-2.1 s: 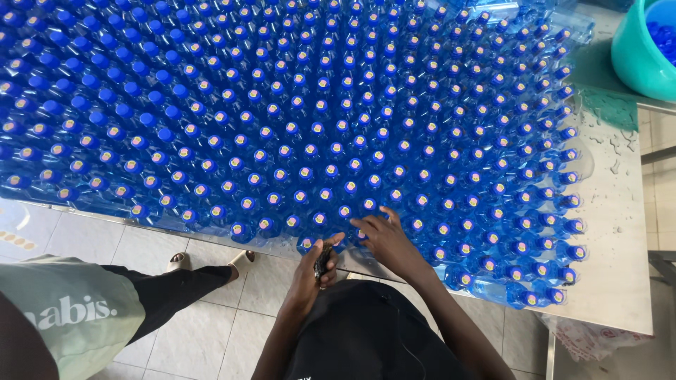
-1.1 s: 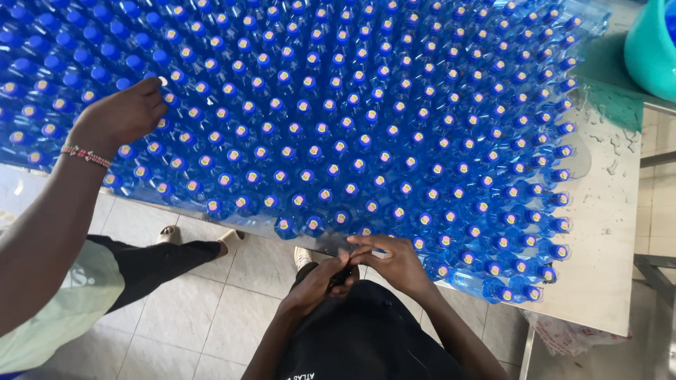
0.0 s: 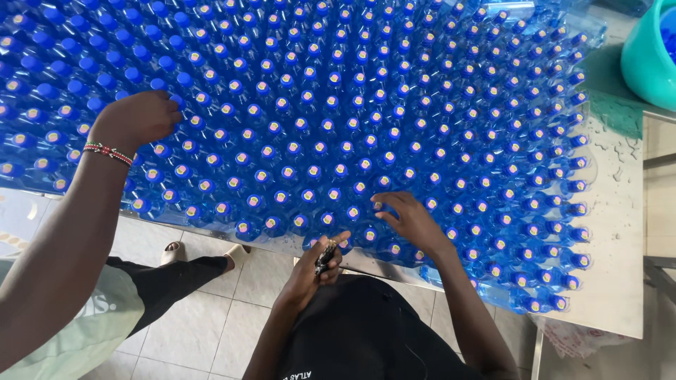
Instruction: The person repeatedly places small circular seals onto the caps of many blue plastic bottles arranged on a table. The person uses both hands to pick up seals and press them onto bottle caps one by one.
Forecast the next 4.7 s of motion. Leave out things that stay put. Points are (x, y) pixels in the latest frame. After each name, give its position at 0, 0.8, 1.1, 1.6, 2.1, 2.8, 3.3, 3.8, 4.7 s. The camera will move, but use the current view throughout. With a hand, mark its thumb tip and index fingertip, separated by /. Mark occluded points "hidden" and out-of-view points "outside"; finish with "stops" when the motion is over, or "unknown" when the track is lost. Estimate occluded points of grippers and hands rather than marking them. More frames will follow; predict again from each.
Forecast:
dark bundle of seals: (324, 258) (323, 256) (333, 271) (317, 263) (313, 250) (320, 243) (320, 243) (339, 247) (331, 240)
left hand: (322, 237)/(345, 233) (319, 235)/(343, 229) (345, 241)/(360, 255) (329, 240)/(339, 253) (316, 229)/(342, 232) (322, 219)/(347, 220) (322, 220)/(346, 220) (347, 222)/(366, 230) (334, 217)/(357, 214)
right hand: (377, 214)/(372, 199) (365, 229)/(359, 212) (338, 258)/(333, 235) (333, 250)/(333, 226) (386, 183)/(379, 167) (392, 190)/(379, 172) (387, 192)/(376, 179) (347, 242)/(344, 216) (392, 156)/(384, 141)

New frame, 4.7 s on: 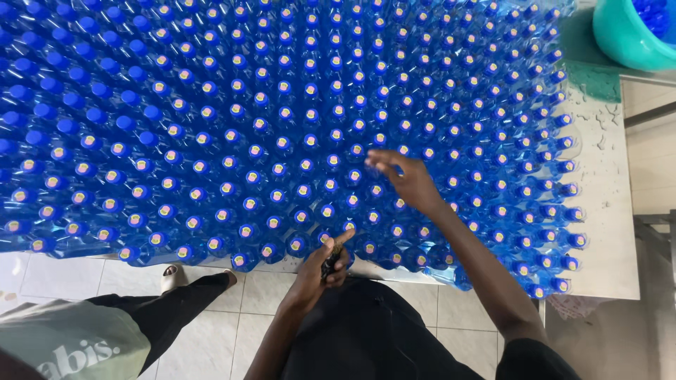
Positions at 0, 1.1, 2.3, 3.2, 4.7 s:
left hand: (330, 239)/(353, 229) (327, 241)/(348, 232) (332, 236)/(355, 226) (320, 238)/(344, 227) (333, 238)/(356, 247)
right hand: (380, 166)/(370, 152) (389, 166)/(366, 162) (366, 189)/(356, 184) (384, 146)/(379, 141) (350, 239)/(332, 227)

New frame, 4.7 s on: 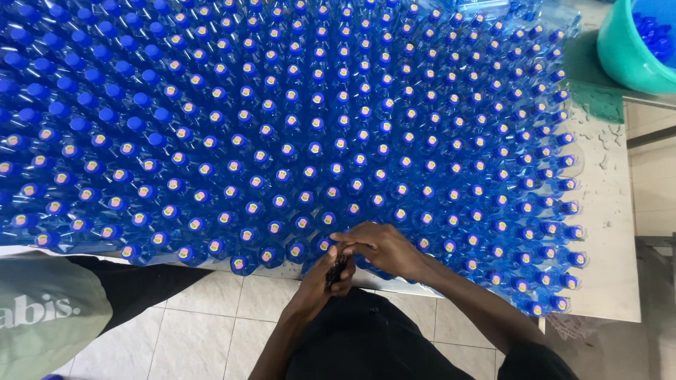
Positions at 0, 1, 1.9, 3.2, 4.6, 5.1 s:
dark bundle of seals: (336, 271) (323, 264) (322, 266) (343, 259) (329, 247) (317, 251)
left hand: (334, 246)/(355, 256) (317, 241)/(338, 229) (317, 242)/(338, 230) (344, 235)/(367, 240) (323, 225)/(348, 215) (309, 230)/(334, 219)
right hand: (350, 247)/(333, 235) (387, 118)/(377, 113) (389, 135)/(376, 122) (353, 236)/(342, 218) (391, 111)/(386, 103) (392, 103)/(386, 94)

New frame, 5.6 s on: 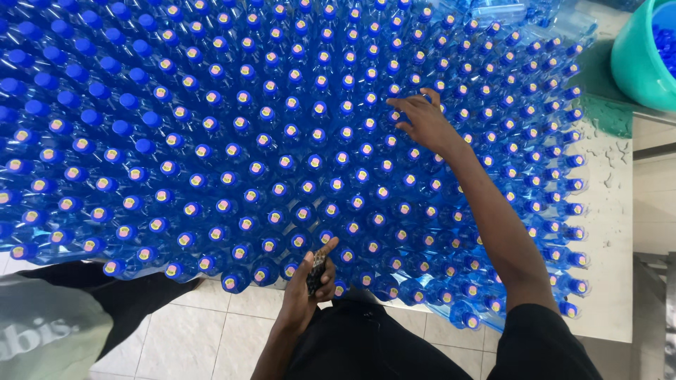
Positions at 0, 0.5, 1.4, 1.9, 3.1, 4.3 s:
dark bundle of seals: (316, 273) (337, 274) (325, 277) (309, 279) (319, 274) (307, 279)
left hand: (309, 253)/(334, 238) (334, 249)/(348, 249) (322, 253)/(349, 241) (304, 257)/(331, 243) (313, 251)/(341, 238) (298, 255)/(331, 244)
right hand: (398, 127)/(387, 103) (341, 258)/(326, 242) (386, 150)/(374, 143) (397, 86)/(386, 83) (372, 127)/(369, 114) (397, 82)/(395, 83)

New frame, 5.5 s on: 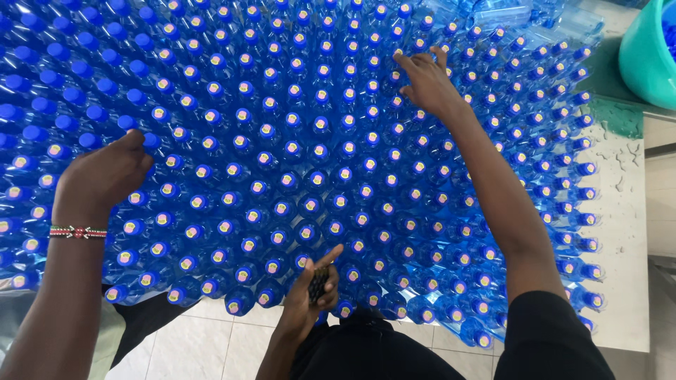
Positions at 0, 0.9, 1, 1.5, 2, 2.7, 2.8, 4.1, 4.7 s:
dark bundle of seals: (318, 283) (334, 285) (338, 288) (369, 298) (370, 295) (320, 268) (312, 271) (295, 267) (298, 269)
left hand: (309, 260)/(342, 247) (318, 262)/(352, 241) (323, 259)/(351, 272) (369, 268)/(381, 287) (370, 265)/(399, 266) (314, 242)/(344, 228) (306, 245)/(337, 231) (288, 242)/(315, 231) (290, 245)/(318, 233)
right hand: (404, 93)/(394, 57) (345, 271)/(330, 242) (343, 281)/(326, 258) (374, 280)/(362, 255) (380, 270)/(365, 252) (388, 132)/(388, 128) (396, 79)/(401, 81) (403, 64)/(400, 46) (402, 65)/(390, 46)

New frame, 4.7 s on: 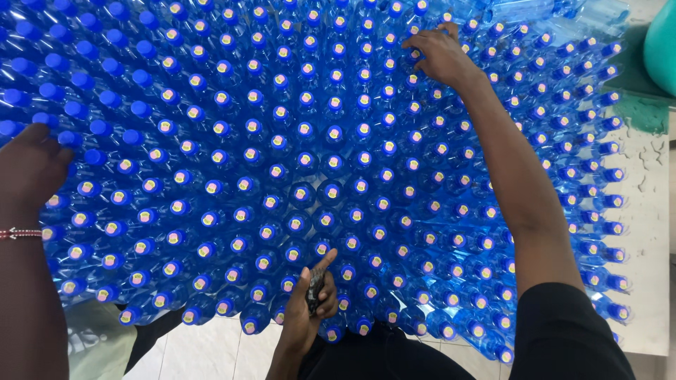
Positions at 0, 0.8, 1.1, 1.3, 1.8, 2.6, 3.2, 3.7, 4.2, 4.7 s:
dark bundle of seals: (315, 291) (352, 294) (349, 292) (341, 289) (303, 283) (305, 277) (332, 266) (352, 287) (338, 279) (303, 284)
left hand: (306, 267)/(333, 250) (347, 267)/(377, 247) (345, 267)/(379, 246) (338, 258)/(368, 268) (292, 258)/(323, 243) (296, 252)/(323, 238) (321, 245)/(342, 222) (347, 263)/(377, 244) (333, 254)/(357, 234) (293, 259)/(315, 241)
right hand: (416, 68)/(404, 48) (355, 277)/(339, 254) (360, 267)/(346, 246) (357, 255)/(342, 232) (421, 4)/outside (413, 38)/(416, 18) (353, 239)/(337, 214) (358, 262)/(344, 247) (378, 212)/(365, 204) outside

